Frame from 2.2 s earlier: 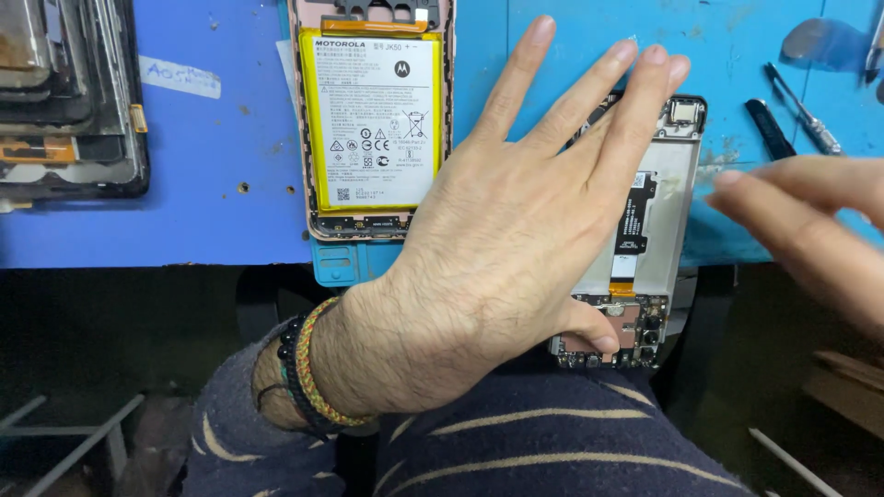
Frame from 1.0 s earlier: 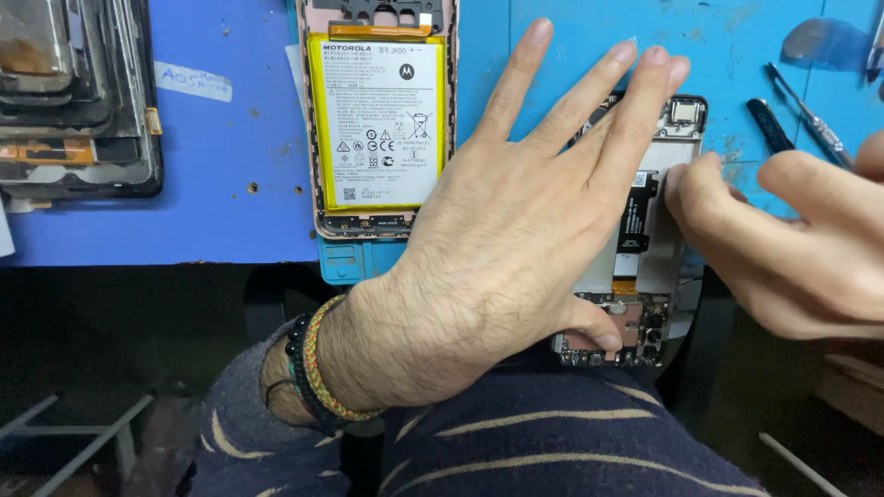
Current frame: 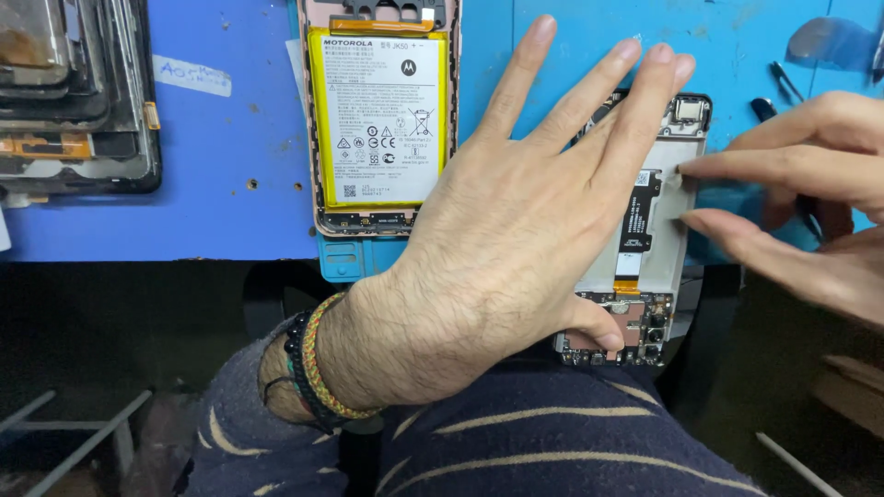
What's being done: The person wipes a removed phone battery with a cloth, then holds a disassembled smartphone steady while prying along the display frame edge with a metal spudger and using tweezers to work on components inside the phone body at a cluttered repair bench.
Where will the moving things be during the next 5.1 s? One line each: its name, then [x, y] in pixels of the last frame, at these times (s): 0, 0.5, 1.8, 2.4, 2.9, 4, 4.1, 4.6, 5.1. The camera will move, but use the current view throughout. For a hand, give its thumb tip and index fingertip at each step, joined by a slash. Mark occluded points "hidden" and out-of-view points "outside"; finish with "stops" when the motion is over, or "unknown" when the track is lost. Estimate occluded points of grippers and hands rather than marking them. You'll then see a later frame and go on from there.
clear adhesive film strip: [673, 186] [696, 165] [662, 197] [650, 225] [672, 219] [662, 222] [661, 222] [665, 236] [682, 275]
left hand: [596, 350]/[667, 64] [603, 350]/[671, 64] [604, 334]/[687, 93] [595, 336]/[678, 94] [599, 337]/[688, 97] [599, 342]/[692, 96] [595, 343]/[692, 96] [591, 345]/[699, 100] [595, 338]/[706, 101]
right hand: [700, 212]/[691, 164] [713, 183]/[717, 145] [674, 191]/[693, 179] [675, 231]/[698, 217] [706, 244]/[733, 218] [673, 232]/[684, 209] [670, 234]/[682, 211] [680, 255]/[685, 236] [691, 276]/[691, 268]

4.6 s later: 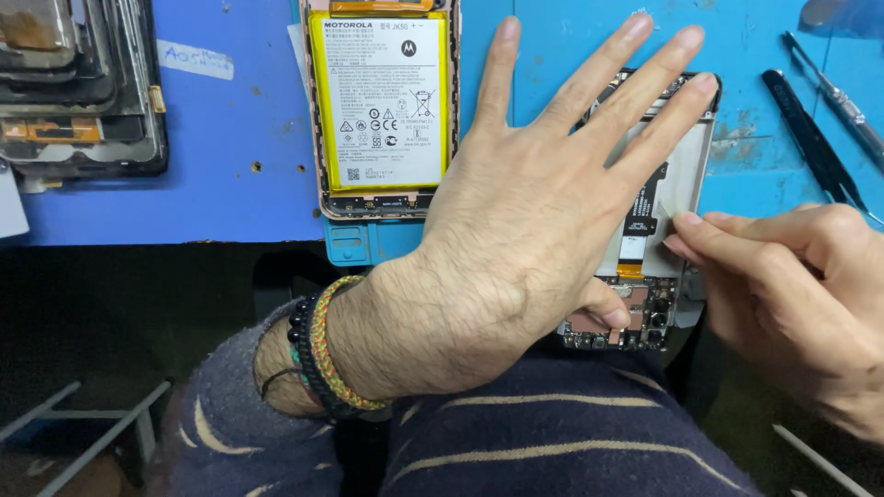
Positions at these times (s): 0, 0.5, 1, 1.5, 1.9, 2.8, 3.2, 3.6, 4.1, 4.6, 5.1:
disassembled phone frame with empty battery bay: [638, 211] [643, 217] [652, 219] [653, 218] [649, 217] [638, 211] [639, 211] [643, 213] [648, 215] [657, 238] [702, 269]
clear adhesive film strip: [668, 221] [676, 248] [685, 268] [701, 265] [700, 248] [669, 263] [666, 275] [666, 291] [676, 299] [875, 244] hidden
left hand: [596, 333]/[701, 84] [599, 327]/[708, 86] [613, 330]/[716, 88] [610, 326]/[719, 88] [601, 328]/[715, 88] [593, 313]/[698, 84] [591, 312]/[700, 84] [593, 318]/[705, 86] [590, 315]/[711, 92] [623, 336]/[741, 108] [672, 367]/[821, 95]
right hand: [684, 243]/[689, 223] [696, 263]/[695, 255] [709, 301]/[707, 293] [717, 270]/[739, 254] [690, 286]/[731, 266] [681, 281]/[729, 307] [676, 291]/[723, 322] [677, 312]/[730, 338] [694, 322]/[749, 342] [883, 260]/[853, 257] [873, 223]/outside

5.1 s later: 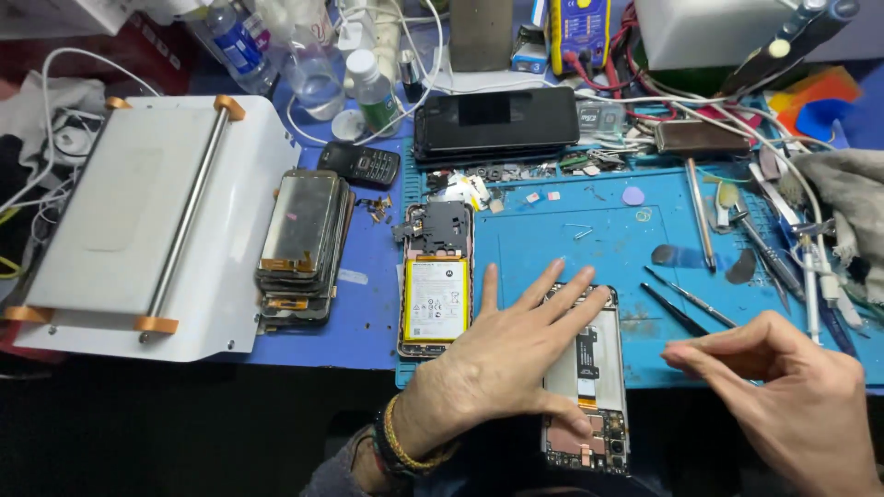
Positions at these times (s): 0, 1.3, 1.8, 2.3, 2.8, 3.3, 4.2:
disassembled phone frame with empty battery bay: [581, 373] [555, 384] [569, 389] [618, 375] [591, 362] [613, 346] [600, 326]
metal spudger: [704, 306] [704, 306] [704, 306] [704, 306] [704, 306] [704, 306] [746, 304]
left hand: [588, 442]/[601, 289] [528, 433]/[567, 298] [548, 440]/[573, 305] [607, 425]/[604, 280] [586, 318]/[577, 247] [569, 378]/[526, 286] [550, 401]/[602, 261]
right hand: [693, 354]/[706, 352] outside outside outside [668, 423]/[641, 405] [621, 411]/[610, 403] [757, 325]/[762, 314]

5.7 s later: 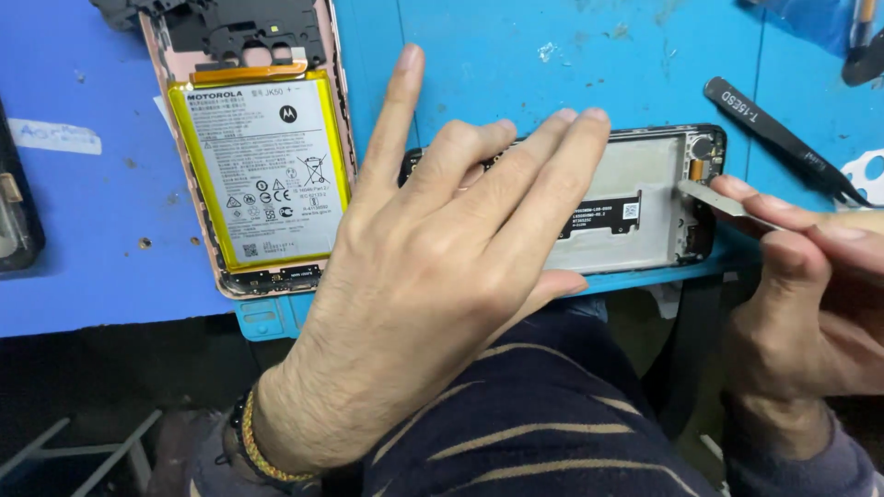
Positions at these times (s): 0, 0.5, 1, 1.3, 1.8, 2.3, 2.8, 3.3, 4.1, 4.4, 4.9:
disassembled phone frame with empty battery bay: [566, 207] [564, 206] [568, 207] [562, 210] [556, 216] [559, 226] [528, 251] [538, 280] [553, 254] [577, 228] [582, 229]
metal spudger: [822, 242] [793, 243] [760, 329] [716, 334] [706, 317] [756, 250] [827, 154] [662, 231] outside outside [859, 323]
left hand: [567, 295]/[607, 104] [553, 290]/[578, 123] [557, 274]/[561, 137] [555, 273]/[552, 135] [555, 275]/[549, 130] [567, 306]/[560, 154] [505, 364]/[481, 201] [458, 334]/[407, 221] [542, 343]/[525, 205] [574, 328]/[582, 148] [482, 321]/[467, 137]
right hand: [779, 232]/[792, 238] [770, 251]/[792, 237] [708, 258]/[758, 246] [673, 230]/[719, 234] [659, 229]/[685, 248] unknown

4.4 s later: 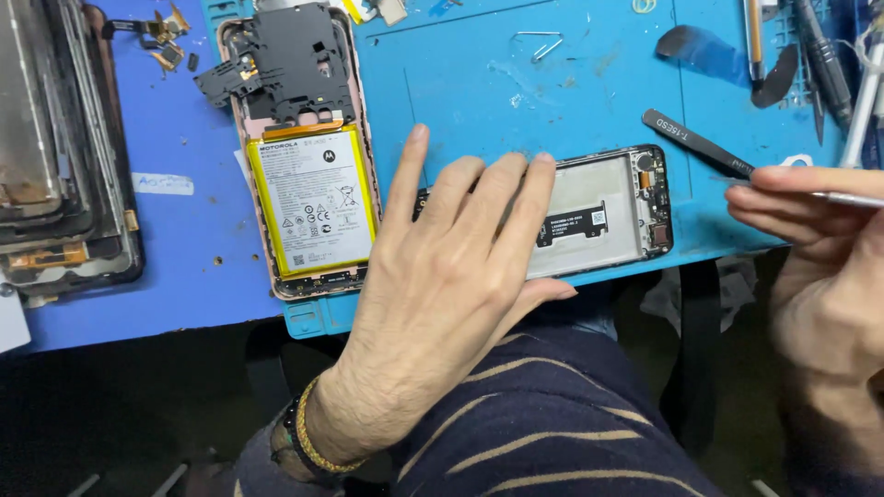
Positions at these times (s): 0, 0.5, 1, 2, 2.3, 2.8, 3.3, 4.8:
disassembled phone frame with empty battery bay: [547, 221] [549, 220] [574, 226] [534, 230] [529, 228] [529, 228] [531, 229] [538, 232]
metal spudger: [856, 200] [801, 291] [861, 243] [749, 235] [739, 235] [752, 237] [732, 243] [739, 259]
black curved tweezers: [716, 153] [723, 153] [723, 171] [694, 176] stops
left hand: [556, 304]/[541, 160] [482, 302]/[457, 156] [523, 315]/[460, 188] [517, 293]/[497, 184] [517, 298]/[495, 184] [519, 300]/[500, 182] [518, 307]/[504, 185] [526, 315]/[515, 188]
right hand: outside/[795, 185] [718, 242]/[755, 251] [814, 266]/[768, 221] [750, 251]/[730, 244] [725, 245]/[711, 250] [724, 246]/[713, 253] [709, 233]/[711, 240] [687, 234]/[703, 232]

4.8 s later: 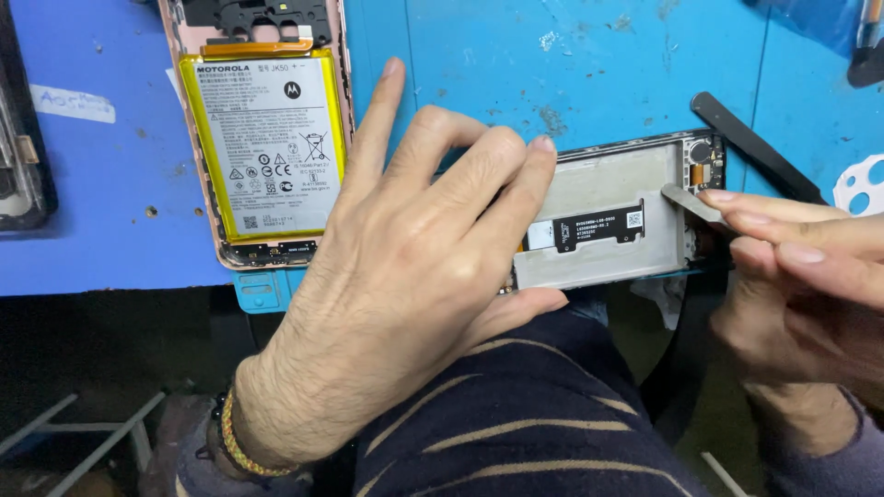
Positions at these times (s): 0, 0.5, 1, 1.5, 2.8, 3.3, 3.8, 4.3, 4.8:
metal spudger: [808, 269] [808, 282] [817, 282] [813, 295] [827, 289] [811, 312] [807, 319] [802, 328] [794, 342]
right hand: [747, 231]/[765, 229] [744, 232]/[759, 226] [750, 229]/[765, 237] [743, 230]/[760, 237] [735, 222]/[747, 236] [730, 230]/[748, 243] [732, 237]/[754, 248] [714, 248]/[760, 260] [707, 248]/[759, 258]

